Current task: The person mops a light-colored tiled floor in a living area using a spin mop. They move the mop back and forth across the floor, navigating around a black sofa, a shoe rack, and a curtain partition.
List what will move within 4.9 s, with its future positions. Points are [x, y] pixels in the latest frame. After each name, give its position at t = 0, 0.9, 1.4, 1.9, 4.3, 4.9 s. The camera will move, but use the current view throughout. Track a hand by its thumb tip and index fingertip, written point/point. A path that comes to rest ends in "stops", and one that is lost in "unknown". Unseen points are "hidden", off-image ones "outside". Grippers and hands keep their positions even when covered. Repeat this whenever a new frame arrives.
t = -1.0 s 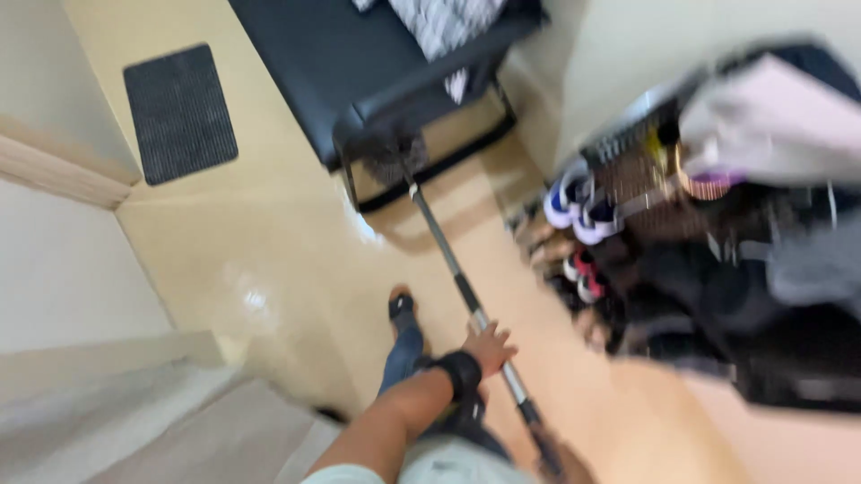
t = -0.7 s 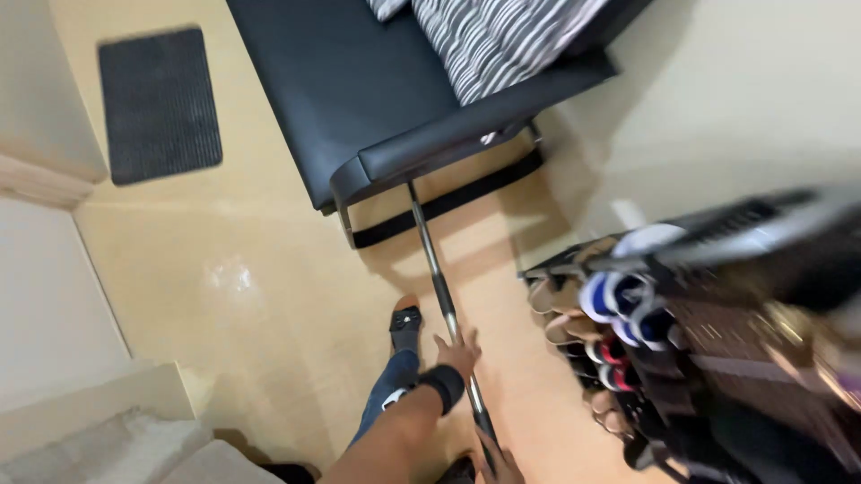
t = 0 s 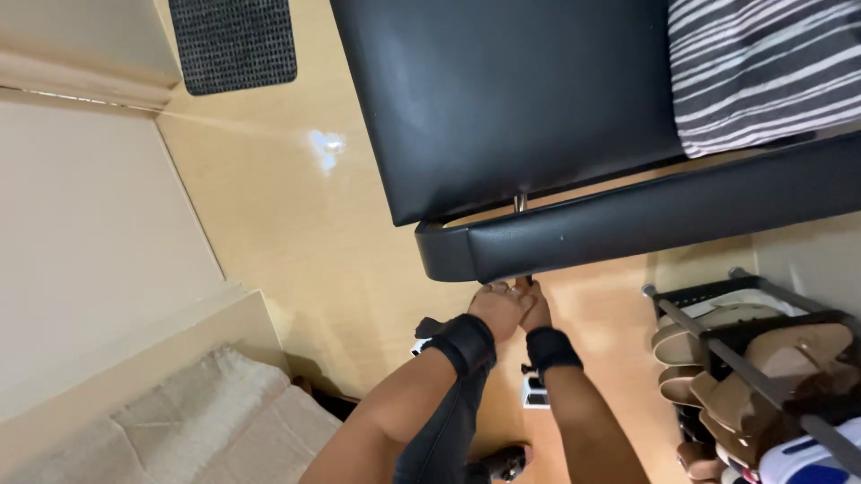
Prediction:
spin mop with metal handle: [521, 204] [547, 423] outside [570, 401] [581, 461] [602, 240]
left hand: [514, 313]/[525, 300] outside outside outside/[576, 417] outside [558, 382]/[581, 371]
right hand: [512, 290]/[516, 274] outside unknown

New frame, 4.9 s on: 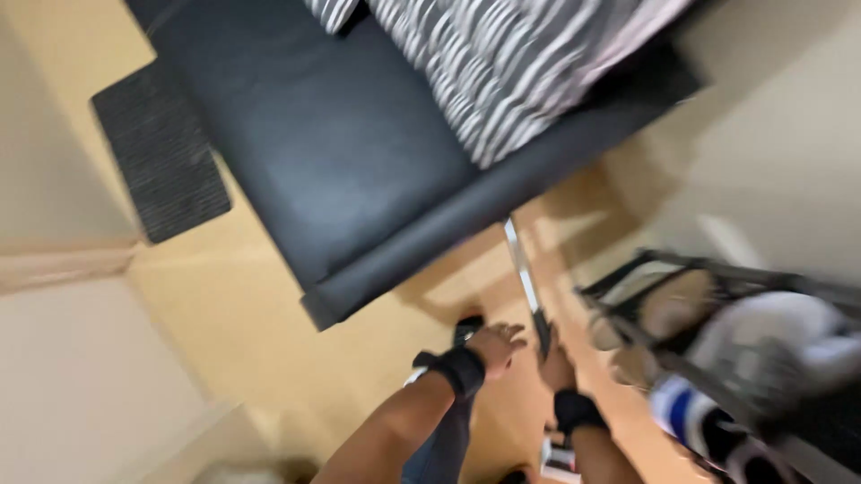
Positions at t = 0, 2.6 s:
spin mop with metal handle: [513, 235] [462, 301]
left hand: [508, 361]/[524, 345] [474, 389]/[483, 356]
right hand: [535, 345]/[556, 318] [551, 450]/[563, 418]

